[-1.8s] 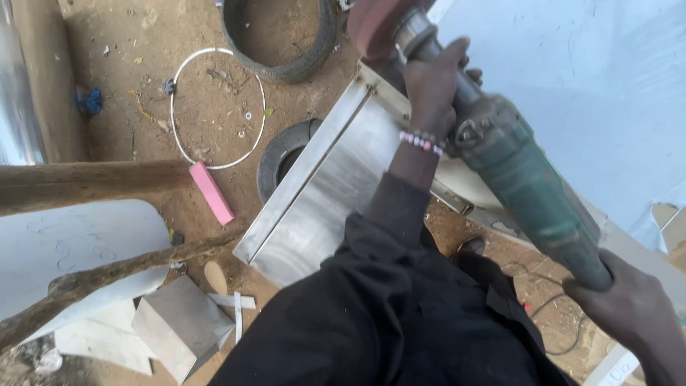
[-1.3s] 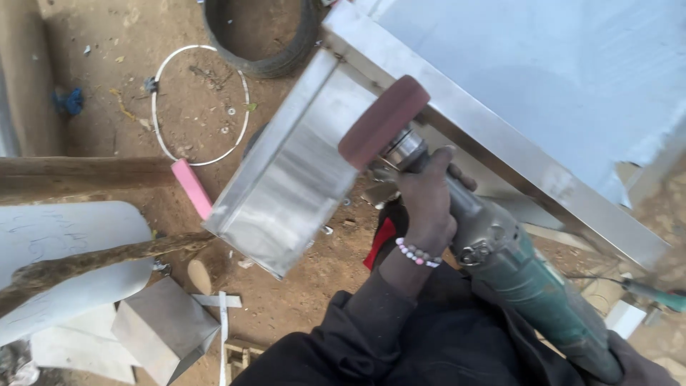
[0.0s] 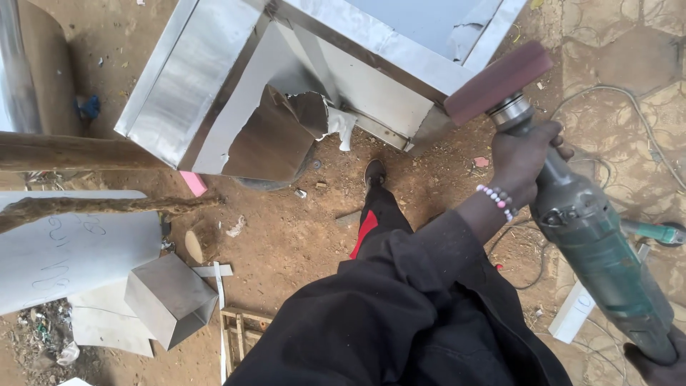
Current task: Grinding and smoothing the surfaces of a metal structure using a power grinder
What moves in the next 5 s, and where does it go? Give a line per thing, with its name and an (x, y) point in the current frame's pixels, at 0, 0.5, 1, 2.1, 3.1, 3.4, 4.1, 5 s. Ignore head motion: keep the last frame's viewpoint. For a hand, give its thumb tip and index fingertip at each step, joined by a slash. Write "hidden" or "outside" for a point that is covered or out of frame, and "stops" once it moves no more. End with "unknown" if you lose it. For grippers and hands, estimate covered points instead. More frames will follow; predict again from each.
green power grinder with maroon abrasive wheel: (575, 214) (560, 216) (459, 197) (462, 197) (436, 180) (435, 172) (477, 141) (464, 156)
left hand: (565, 126)/(553, 125) (555, 126)/(544, 127) (419, 124)/(411, 130) (411, 118)/(402, 119) (405, 117)/(392, 122) (401, 102)/(389, 109) (443, 46)/(429, 41) (422, 64)/(412, 66)
right hand: (617, 334)/(636, 321) (606, 348)/(619, 329) (555, 305)/(570, 287) (547, 326)/(577, 294) (514, 293)/(520, 277) (523, 287)/(533, 264) (552, 276)/(569, 254) (530, 291)/(551, 272)

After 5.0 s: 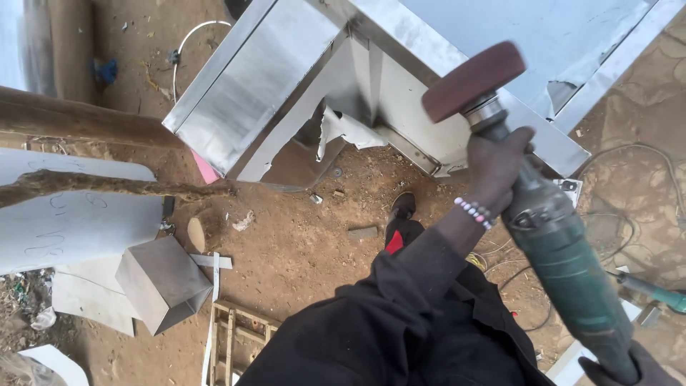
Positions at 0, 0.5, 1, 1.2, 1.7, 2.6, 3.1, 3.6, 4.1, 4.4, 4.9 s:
green power grinder with maroon abrasive wheel: (542, 220) (509, 229) (518, 228) (522, 218) (539, 220) outside outside outside outside outside outside
left hand: (536, 130)/(518, 127) (494, 152)/(484, 158) (499, 138)/(500, 157) (508, 131)/(497, 135) (534, 116)/(513, 120) outside outside outside outside outside outside

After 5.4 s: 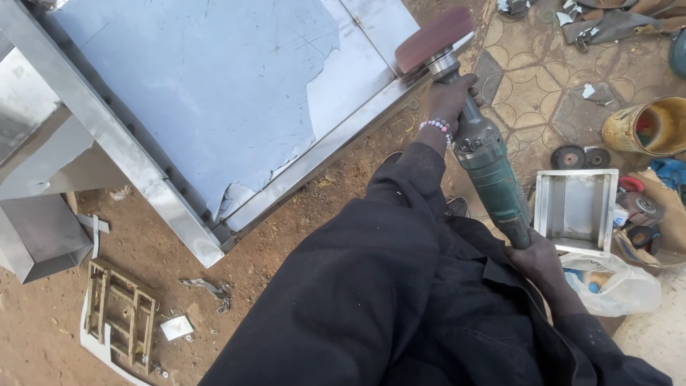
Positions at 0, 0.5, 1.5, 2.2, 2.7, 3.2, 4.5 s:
green power grinder with maroon abrasive wheel: (479, 143) (477, 142) (487, 139) (482, 159) (498, 140) (460, 154) (484, 141)
left hand: (478, 76)/(473, 81) (477, 78)/(469, 82) (488, 74)/(480, 81) (474, 95)/(464, 101) (491, 71)/(482, 76) (450, 87)/(435, 86) (479, 73)/(469, 79)
right hand: (506, 248)/(512, 237) (503, 239)/(512, 229) (512, 236)/(518, 229) (538, 268)/(542, 252) (540, 251)/(547, 245) (507, 255)/(516, 243) (541, 252)/(542, 237)

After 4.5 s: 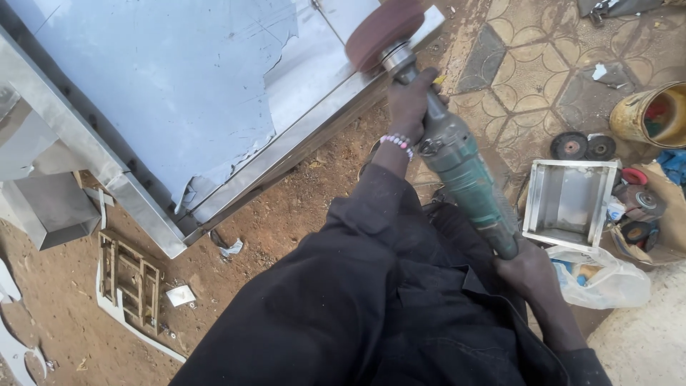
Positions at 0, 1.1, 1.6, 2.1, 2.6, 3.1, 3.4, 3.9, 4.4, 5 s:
green power grinder with maroon abrasive wheel: (446, 143) (442, 168) (459, 140) (443, 144) (452, 139) (424, 157) (441, 144) (492, 156) (445, 134) (431, 146)
left hand: (440, 70)/(432, 75) (428, 100)/(421, 105) (450, 73)/(444, 78) (434, 77)/(424, 79) (450, 72)/(438, 74) (416, 94)/(404, 98) (434, 81)/(423, 86) (482, 80)/(469, 79) (427, 67)/(423, 74) (410, 80)/(409, 90)
right hand: (496, 260)/(503, 243) (501, 276)/(507, 253) (498, 260)/(510, 249) (470, 250)/(482, 241) (479, 243)/(485, 241) (462, 253)/(479, 239) (471, 247)/(489, 232) (528, 265)/(544, 245) (504, 244)/(506, 227) (489, 245)/(497, 228)

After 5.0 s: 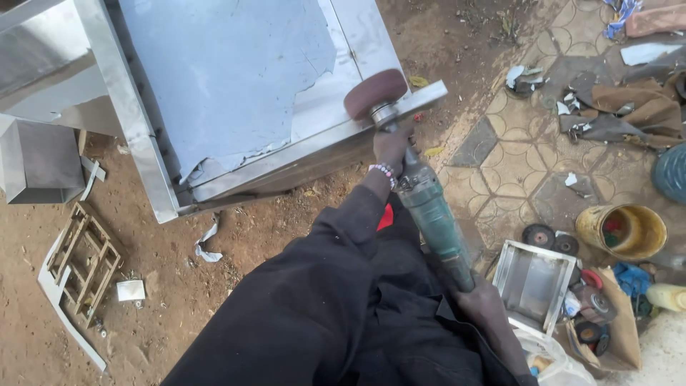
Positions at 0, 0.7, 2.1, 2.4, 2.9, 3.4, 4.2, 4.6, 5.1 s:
green power grinder with maroon abrasive wheel: (418, 187) outside outside outside outside outside outside outside outside
left hand: (413, 128)/(410, 135) outside outside outside outside outside outside outside outside
right hand: (450, 288)/(460, 277) (385, 84)/(402, 87) (339, 14)/(353, 25) (349, 1)/(364, 11) (347, 8)/(356, 12) outside/(353, 12) (338, 17)/(352, 24) (348, 2)/(362, 14) (342, 17)/(359, 27)

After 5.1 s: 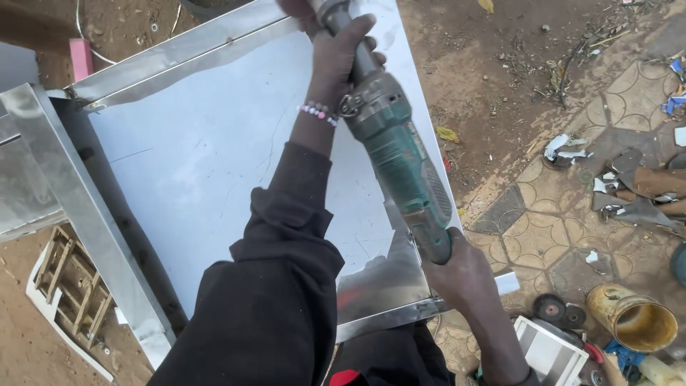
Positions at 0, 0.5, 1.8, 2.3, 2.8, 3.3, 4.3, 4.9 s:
green power grinder with maroon abrasive wheel: (376, 107) (439, 104) (442, 92) (402, 104) (429, 88) (387, 106) (424, 104) (403, 108)
left hand: (375, 17)/(365, 28) (439, 16)/(435, 29) (445, 2)/(434, 14) (399, 14)/(384, 23) (419, 4)/(403, 11) (386, 14)/(372, 22) (428, 9)/(409, 17) (404, 17)/(386, 25)
right hand: (423, 255)/(437, 247) (481, 276)/(491, 263) (486, 271)/(493, 258) (449, 253)/(461, 244) (447, 248)/(461, 236) (421, 247)/(442, 238) (445, 256)/(459, 257) (445, 268)/(450, 258)

